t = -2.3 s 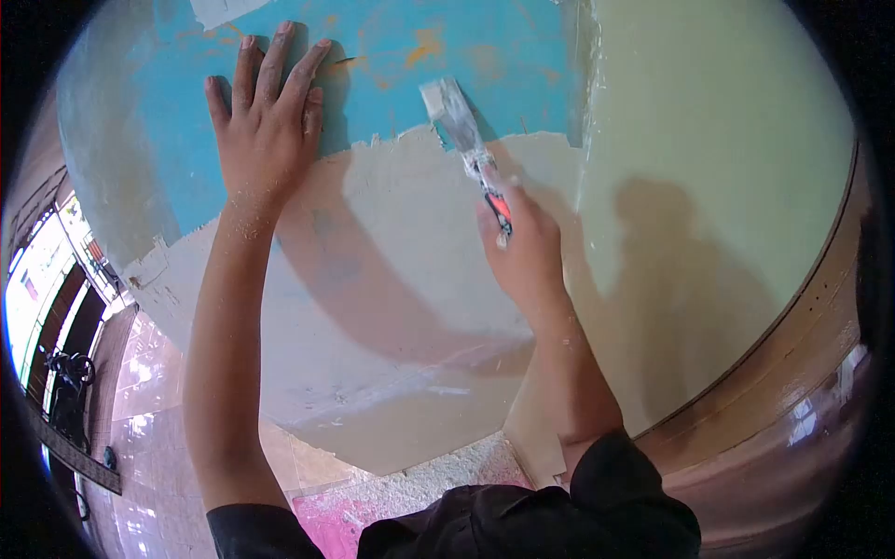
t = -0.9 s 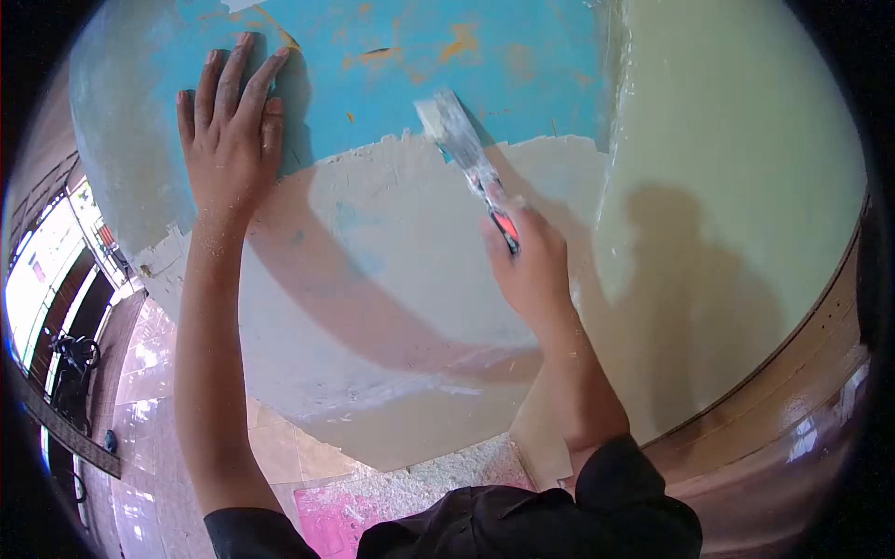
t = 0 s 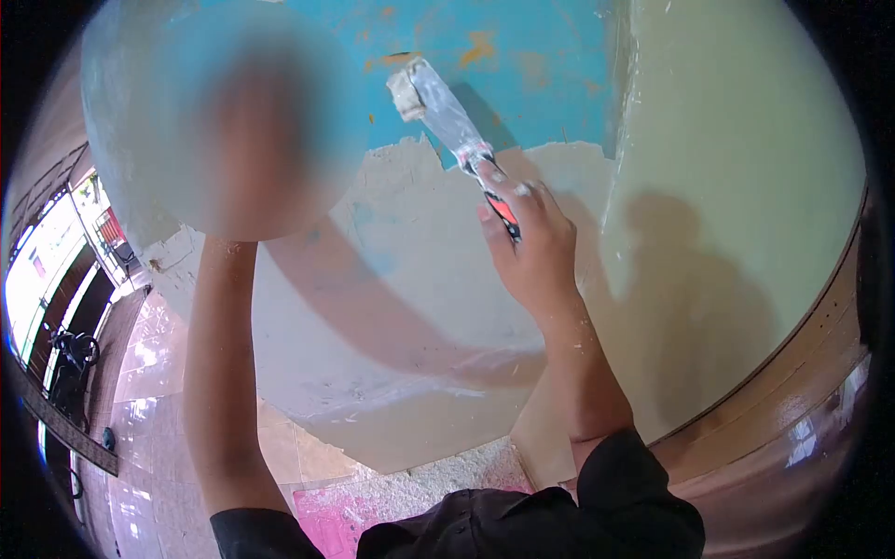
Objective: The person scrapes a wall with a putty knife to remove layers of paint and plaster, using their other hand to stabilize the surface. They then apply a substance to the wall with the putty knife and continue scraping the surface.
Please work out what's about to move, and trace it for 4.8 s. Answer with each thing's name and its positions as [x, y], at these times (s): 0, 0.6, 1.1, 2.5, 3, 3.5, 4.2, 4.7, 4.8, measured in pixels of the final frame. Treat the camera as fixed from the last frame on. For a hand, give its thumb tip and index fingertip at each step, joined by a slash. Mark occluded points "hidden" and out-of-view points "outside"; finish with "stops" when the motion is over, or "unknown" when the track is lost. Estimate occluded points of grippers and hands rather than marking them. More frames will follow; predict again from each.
putty knife with red and black handle: [467, 150] [471, 194] [490, 214] [465, 219] [513, 216] [496, 225] [486, 233] [436, 169] [442, 180]
right hand: [484, 211]/[482, 172] [495, 245]/[488, 199] [512, 254]/[510, 213] [500, 260]/[492, 228] [520, 260]/[526, 228] [512, 273]/[512, 238] [498, 280]/[499, 246] [459, 228]/[451, 182] [463, 231]/[458, 186]

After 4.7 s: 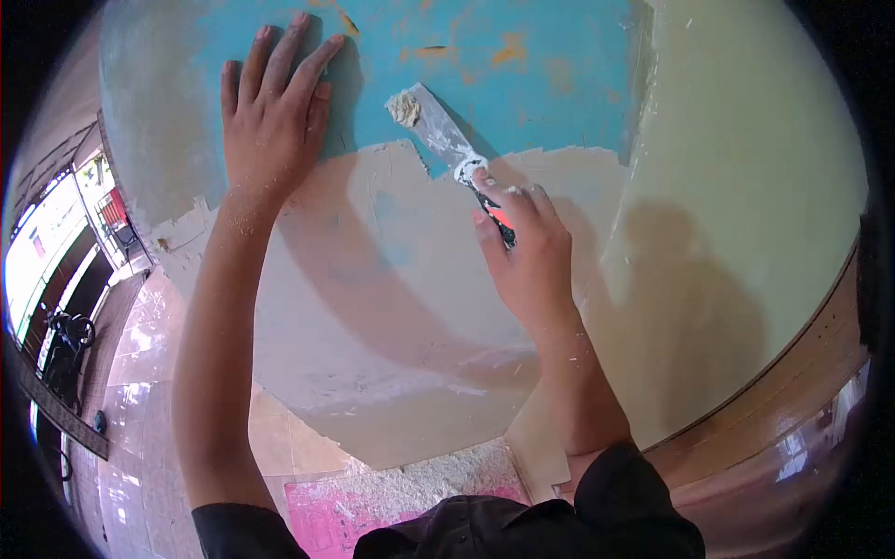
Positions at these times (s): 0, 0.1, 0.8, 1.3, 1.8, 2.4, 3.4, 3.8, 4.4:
putty knife with red and black handle: [466, 164] [471, 175] [410, 157] [455, 212] [435, 201] [477, 255] [406, 199] [445, 254] [430, 230]
left hand: [319, 81]/[336, 39] [309, 86]/[330, 45] [251, 106]/[270, 65] [249, 109]/[268, 65] [247, 112]/[265, 67] stops
right hand: [484, 223]/[481, 177] [488, 226]/[487, 182] [431, 218]/[432, 166] [460, 261]/[482, 233] [456, 248]/[456, 209] [484, 298]/[489, 265] [443, 260]/[426, 218] [463, 302]/[467, 259] [440, 281]/[450, 239]

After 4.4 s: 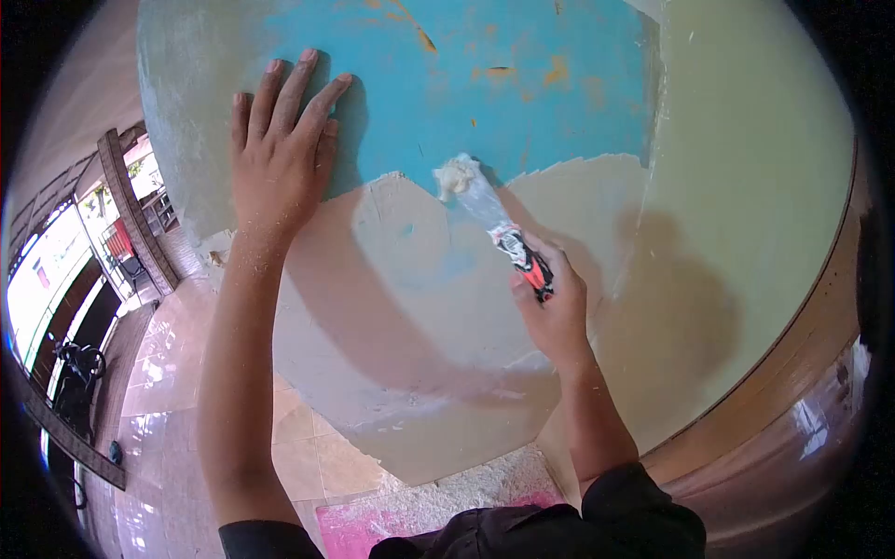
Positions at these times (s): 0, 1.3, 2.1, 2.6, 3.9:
putty knife with red and black handle: [503, 232] [562, 239] [411, 338] [374, 297] [414, 257]
left hand: [325, 120]/[340, 76] [403, 202]/[402, 173] [426, 343]/[440, 329] [399, 321]/[393, 318] [431, 286]/[428, 279]
right hand: [515, 279]/[523, 240] [576, 281]/[579, 250] [587, 137]/[583, 106] [504, 64]/[505, 23] [499, 68]/[503, 26]

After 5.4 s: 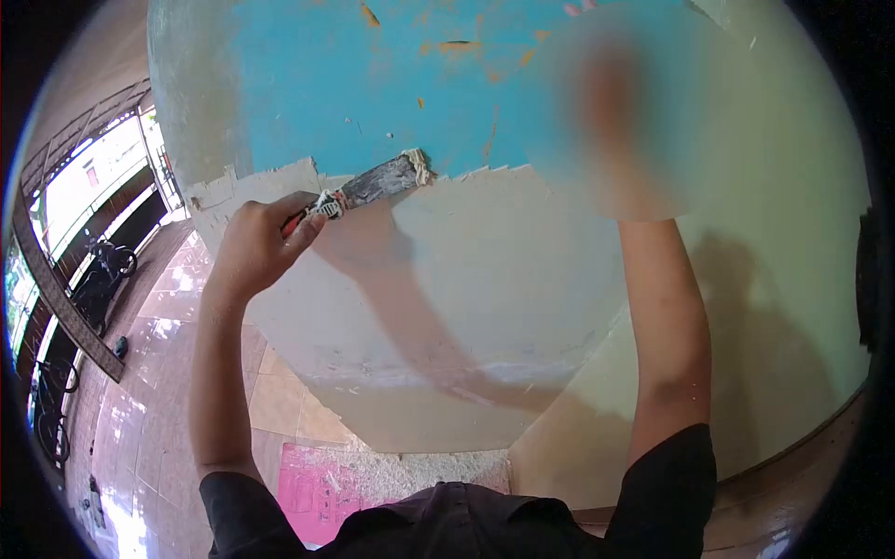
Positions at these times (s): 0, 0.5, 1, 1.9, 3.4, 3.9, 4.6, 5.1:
putty knife with red and black handle: [338, 201] [426, 173] [531, 156] [263, 296] [229, 258] [217, 268] [257, 271] [232, 237]
left hand: [318, 217]/[312, 206] [398, 189]/[384, 186] [498, 165]/[470, 164] [262, 319]/[278, 309] [221, 276]/[243, 273] [208, 281]/[233, 275] [251, 286]/[271, 284] [222, 255]/[249, 253]
right hand: [560, 54]/[572, 12] [640, 100]/[642, 63] [655, 101]/[654, 67] [609, 87]/[620, 49] [416, 116]/[428, 66] [418, 109]/[428, 61] [419, 92]/[432, 47] [420, 82]/[431, 40]

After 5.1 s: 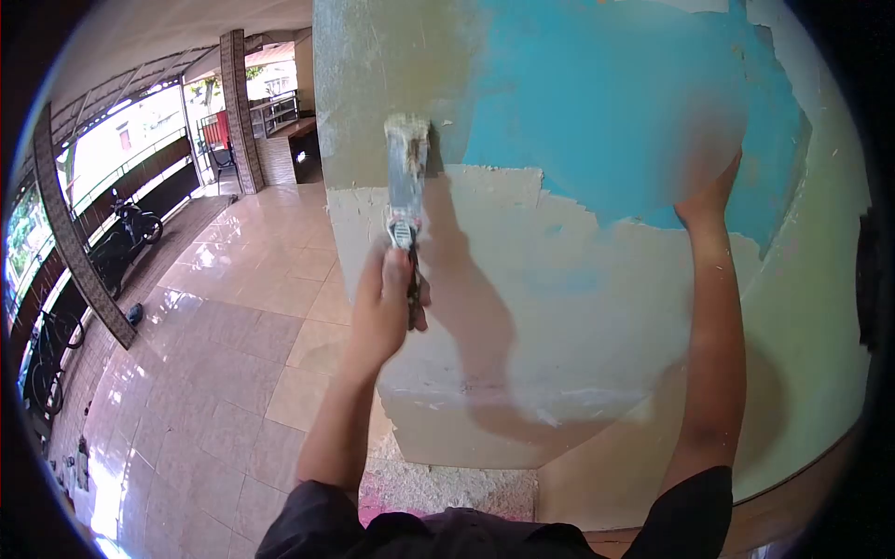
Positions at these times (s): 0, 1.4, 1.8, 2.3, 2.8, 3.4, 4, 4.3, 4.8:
putty knife with red and black handle: [404, 224] [502, 260] [463, 223] [448, 226] [497, 337] [505, 342] [424, 349] [385, 372] [380, 347]
left hand: [393, 245]/[418, 248] [505, 285]/[517, 281] [456, 243]/[473, 245] [444, 247]/[459, 246] [480, 366]/[478, 336] [493, 370]/[486, 349] [423, 383]/[418, 359] [409, 388]/[399, 381] [395, 351]/[401, 356]
right hand: [667, 130]/[680, 96] [674, 130]/[686, 95] [674, 132]/[686, 98] [681, 130]/[690, 97] [674, 128]/[687, 95] [672, 133]/[688, 98] [671, 148]/[690, 107] [667, 148]/[685, 107] [662, 146]/[682, 104]

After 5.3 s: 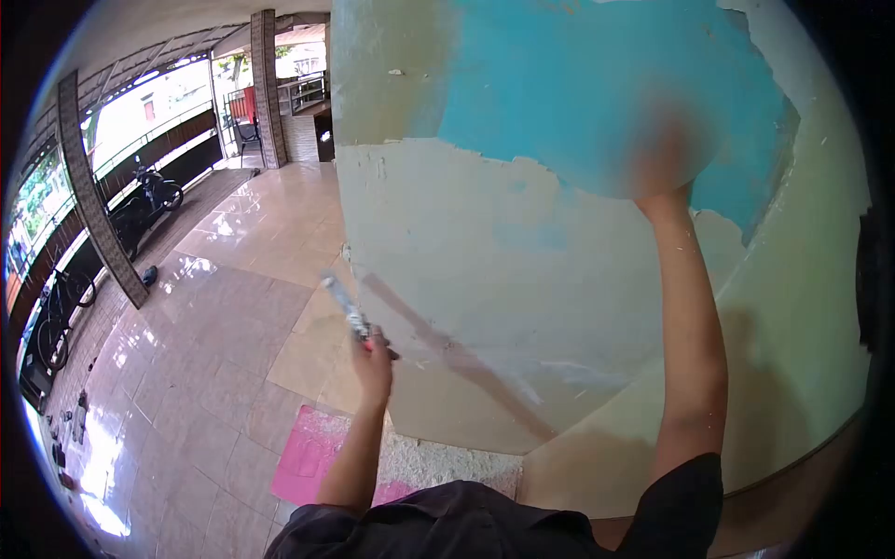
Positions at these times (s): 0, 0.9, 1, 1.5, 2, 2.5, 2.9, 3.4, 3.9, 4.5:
putty knife with red and black handle: [355, 317] [360, 310] [360, 307] [334, 316] [335, 299] [334, 318] [392, 345] [421, 352] [420, 354] [395, 293]
left hand: [377, 326]/[376, 330] [378, 339]/[351, 312] [379, 341]/[354, 313] [335, 334]/[342, 327] [325, 318]/[338, 320] [323, 340]/[333, 321] [379, 379]/[383, 350] [397, 379]/[403, 347] [396, 378]/[402, 354] [382, 331]/[382, 301]
right hand: [612, 132]/[632, 95] [565, 117]/[579, 71] [522, 97]/[530, 48] [500, 95]/[518, 41] [500, 96]/[517, 47] [489, 86]/[497, 38] [498, 104]/[513, 54] unknown

